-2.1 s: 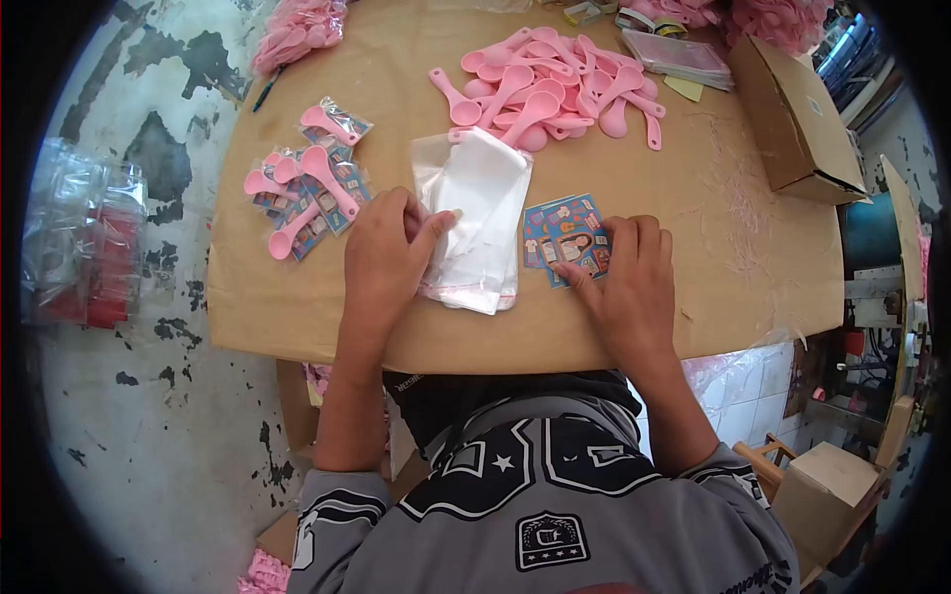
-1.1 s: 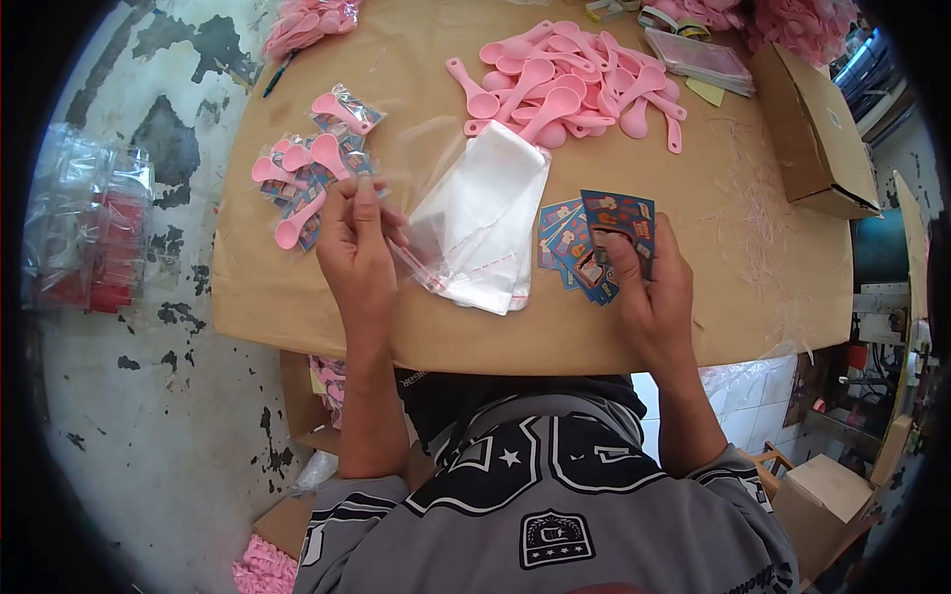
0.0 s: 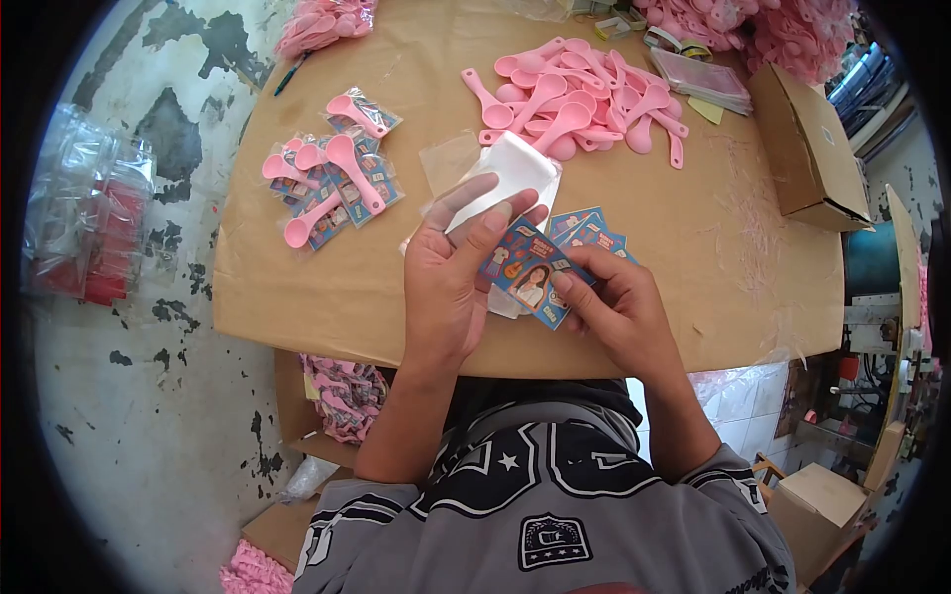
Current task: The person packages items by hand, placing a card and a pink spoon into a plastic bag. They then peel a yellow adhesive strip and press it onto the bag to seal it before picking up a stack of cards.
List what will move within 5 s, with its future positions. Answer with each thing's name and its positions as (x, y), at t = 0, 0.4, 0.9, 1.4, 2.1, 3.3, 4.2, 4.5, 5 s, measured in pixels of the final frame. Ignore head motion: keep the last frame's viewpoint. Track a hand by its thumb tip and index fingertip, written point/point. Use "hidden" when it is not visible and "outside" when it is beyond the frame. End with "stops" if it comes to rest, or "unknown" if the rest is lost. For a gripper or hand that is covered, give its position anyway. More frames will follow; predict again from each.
clear plastic bag: (468, 200) (508, 214) (494, 236) (489, 233) (458, 249) (446, 240) (406, 241) (421, 244) (421, 249)
blue printed card: (530, 272) (525, 234) (508, 249) (495, 238) (442, 247) (424, 232) (378, 233) (397, 240) (397, 245)
pink plastic spoon: (645, 105) (645, 105) (645, 105) (645, 105) (645, 105) (531, 277) (555, 261) stops
left hand: (496, 213)/(491, 179) (547, 228)/(545, 195) (498, 215)/(490, 158) (504, 211)/(519, 168) (408, 208)/(439, 180) (366, 211)/(407, 158) (295, 235)/(331, 145) (323, 238)/(351, 157) (326, 246)/(352, 166)
right hand: (562, 283)/(549, 266) (582, 261)/(580, 239) (554, 269)/(549, 258) (542, 273)/(561, 258) (681, 123)/(689, 110) (594, 298)/(587, 280) (630, 299)/(639, 283) stops

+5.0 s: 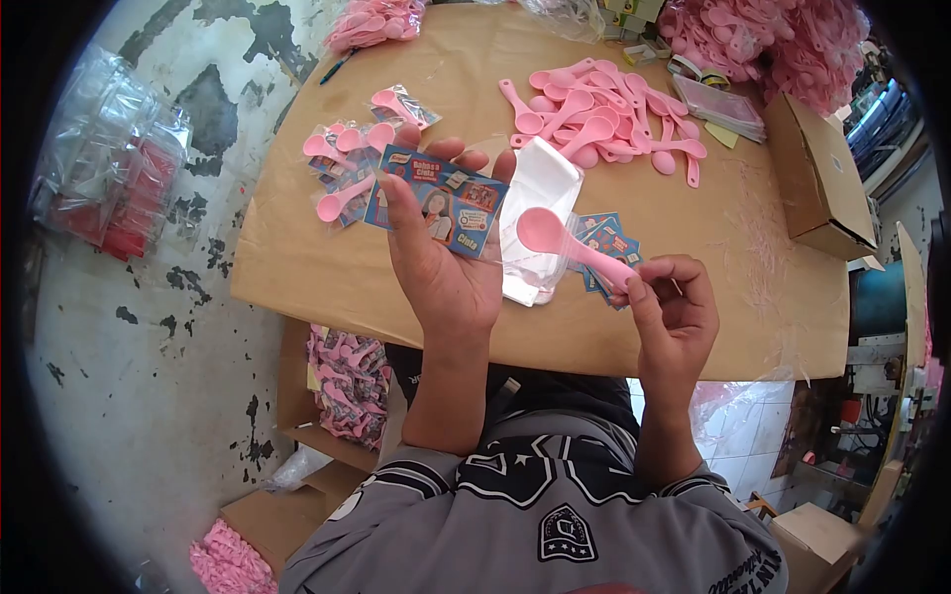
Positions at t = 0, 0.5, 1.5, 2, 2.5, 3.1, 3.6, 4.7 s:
clear plastic bag: (458, 208) (462, 206) (483, 214) (537, 225) (532, 236) (618, 251) (578, 287) (579, 276)
blue printed card: (437, 202) (444, 199) (466, 207) (539, 223) (528, 229) (615, 271) (572, 304) (574, 284)
pink plastic spoon: (575, 249) (570, 249) (546, 243) (531, 209) (519, 218) (630, 232) hidden hidden
left hand: (375, 190)/(406, 131) (378, 187)/(410, 131) (419, 191)/(452, 138) (503, 186)/(548, 154) (508, 181)/(552, 159) (570, 238)/(577, 182) (581, 260)/(573, 200) (563, 248)/(558, 202)
right hand: (634, 284)/(648, 268) (633, 283)/(641, 268) (616, 281)/(629, 263) (589, 273)/(625, 236) (635, 287)/(635, 261) (622, 264)/(651, 193) (636, 239)/(658, 204) (667, 262)/(657, 245)

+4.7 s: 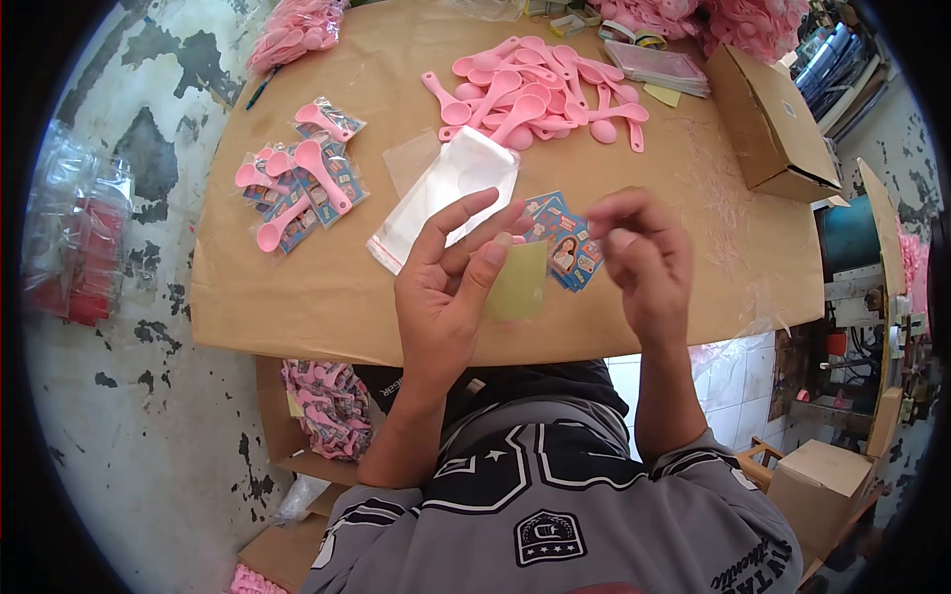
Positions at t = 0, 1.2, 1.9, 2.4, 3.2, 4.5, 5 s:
clear plastic bag: (520, 270) (531, 295) (518, 271) (308, 157) (352, 122) stops
blue printed card: (517, 279) (531, 295) (519, 271) (316, 159) (360, 123) stops
pink plastic spoon: hidden (529, 256) (385, 188) (311, 156) (352, 119) stops
clear plastic bag: hidden hidden hidden (415, 210) (394, 194) (477, 224) (514, 219)
blue printed card: (572, 252) (572, 252) (572, 252) (572, 252) (590, 213) (532, 248) (528, 228)
left hand: (498, 243)/(488, 194) (489, 278)/(501, 270) (515, 293)/(505, 229) (306, 207)/(308, 151) (384, 195)/(375, 186) (494, 228)/(487, 203) (546, 249)/(535, 199)
right hand: (616, 238)/(603, 222) (576, 263)/(567, 263) (553, 253)/(554, 205) (597, 225)/(604, 211) (592, 218)/(597, 211) (557, 267)/(552, 251) (563, 240)/(554, 227)

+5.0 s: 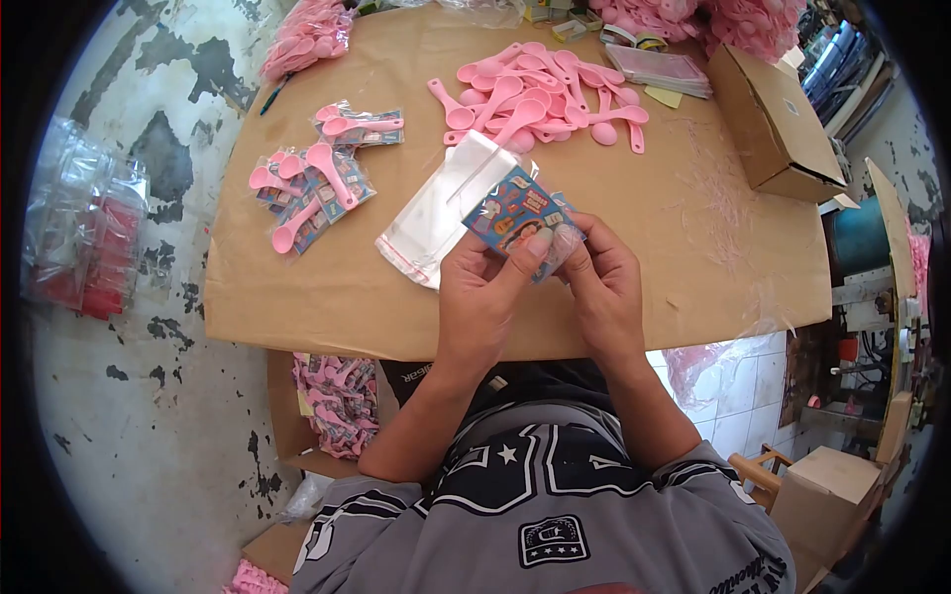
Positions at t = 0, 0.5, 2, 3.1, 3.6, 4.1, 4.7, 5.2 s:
clear plastic bag: (508, 215) (484, 255) (433, 235) (473, 241) (470, 237) (461, 255) (521, 239) (520, 264)
blue printed card: (520, 223) (483, 254) (425, 228) (467, 234) (460, 228) (446, 236) (517, 257) (521, 286)
pink plastic spoon: (620, 114) (620, 114) (609, 110) (464, 230) (457, 219) (438, 224) (513, 300) hidden
left hand: (539, 244)/(530, 197) (467, 218)/(447, 150) (402, 198)/(426, 174) (433, 203)/(467, 174) (461, 198)/(490, 175) (423, 195)/(475, 170) (518, 226)/(523, 186) (531, 252)/(509, 182)
right hand: (556, 236)/(549, 224) (527, 259)/(535, 255) (609, 115)/(598, 101) (521, 272)/(541, 253) (500, 274)/(531, 213) (553, 261)/(520, 237) (537, 250)/(559, 171) (547, 204)/(540, 173)

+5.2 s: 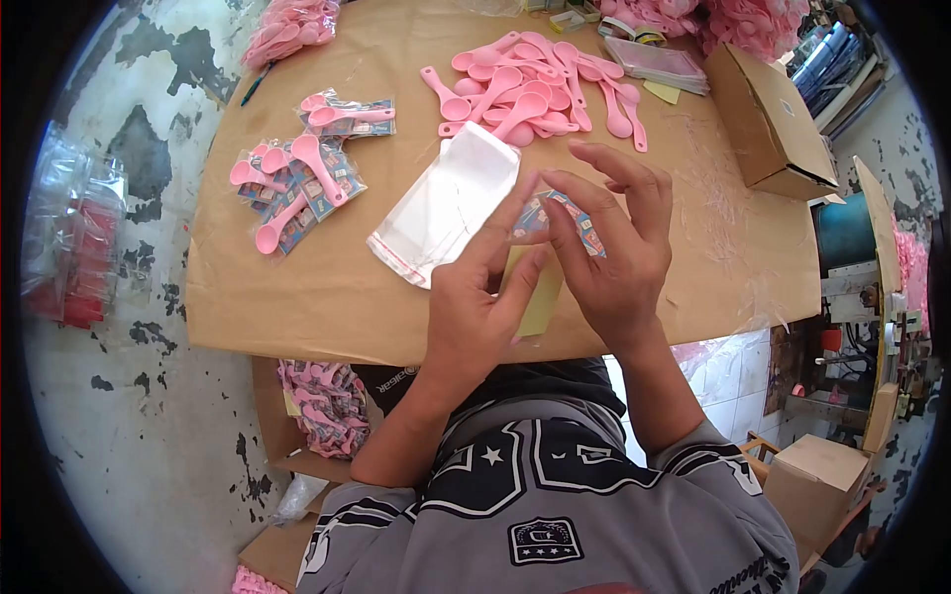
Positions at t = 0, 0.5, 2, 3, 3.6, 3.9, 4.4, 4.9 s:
clear plastic bag: (535, 270) (550, 269) (523, 269) (529, 275) (335, 159) stops
blue printed card: (535, 293) (547, 291) (523, 271) (529, 275) (345, 164) stops
pink plastic spoon: hidden hidden (517, 311) (532, 317) (331, 156) stops
clear plastic bag: hidden hidden hidden hidden (443, 212) (453, 212) (430, 215) (416, 211)
blue printed card: (580, 227) (580, 227) (580, 227) (580, 227) (580, 227) (585, 230) (601, 207) (573, 198)
left hand: (541, 255)/(518, 180) (552, 265)/(530, 198) (530, 234)/(526, 200) (515, 271)/(492, 202) (344, 214)/(339, 165) (428, 215)/(411, 211) (419, 211)/(396, 189) (413, 207)/(408, 197)
right hand: (561, 205)/(558, 174) (675, 160)/(683, 144) (569, 241)/(558, 224) (557, 253)/(578, 224) (586, 241)/(609, 216) (579, 249)/(604, 224) (607, 216)/(614, 214) (590, 210)/(584, 214)

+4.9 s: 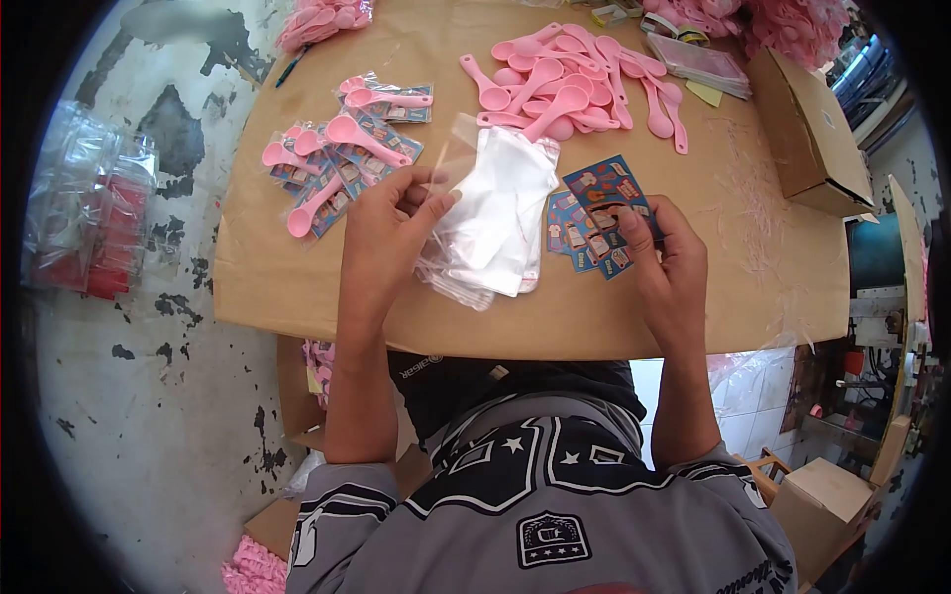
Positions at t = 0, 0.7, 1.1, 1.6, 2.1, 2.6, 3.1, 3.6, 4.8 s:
clear plastic bag: (450, 200) (394, 208) (373, 205) (431, 216) (485, 207) (506, 201) (499, 224) (498, 228) (393, 215)
blue printed card: (612, 202) (484, 265) (529, 218) (524, 237) (563, 233) (545, 209) (508, 220) (498, 225) (395, 212)
pink plastic spoon: (676, 117) (676, 117) (676, 117) (676, 117) (676, 117) (676, 117) (676, 117) (676, 117) (593, 252)
left hand: (447, 197)/(443, 186) (378, 168)/(373, 156) (400, 187)/(399, 168) (469, 194)/(466, 175) (514, 192)/(504, 178) (540, 204)/(529, 175) (510, 199)/(503, 149) (491, 182)/(499, 139) (330, 185)/(357, 156)
right hand: (628, 212)/(621, 215) (512, 266)/(522, 268) (558, 224)/(550, 221) (551, 242)/(542, 239) (586, 242)/(575, 236) (594, 234)/(597, 222) (557, 236)/(554, 228) (536, 248)/(568, 249) (639, 283)/(624, 260)

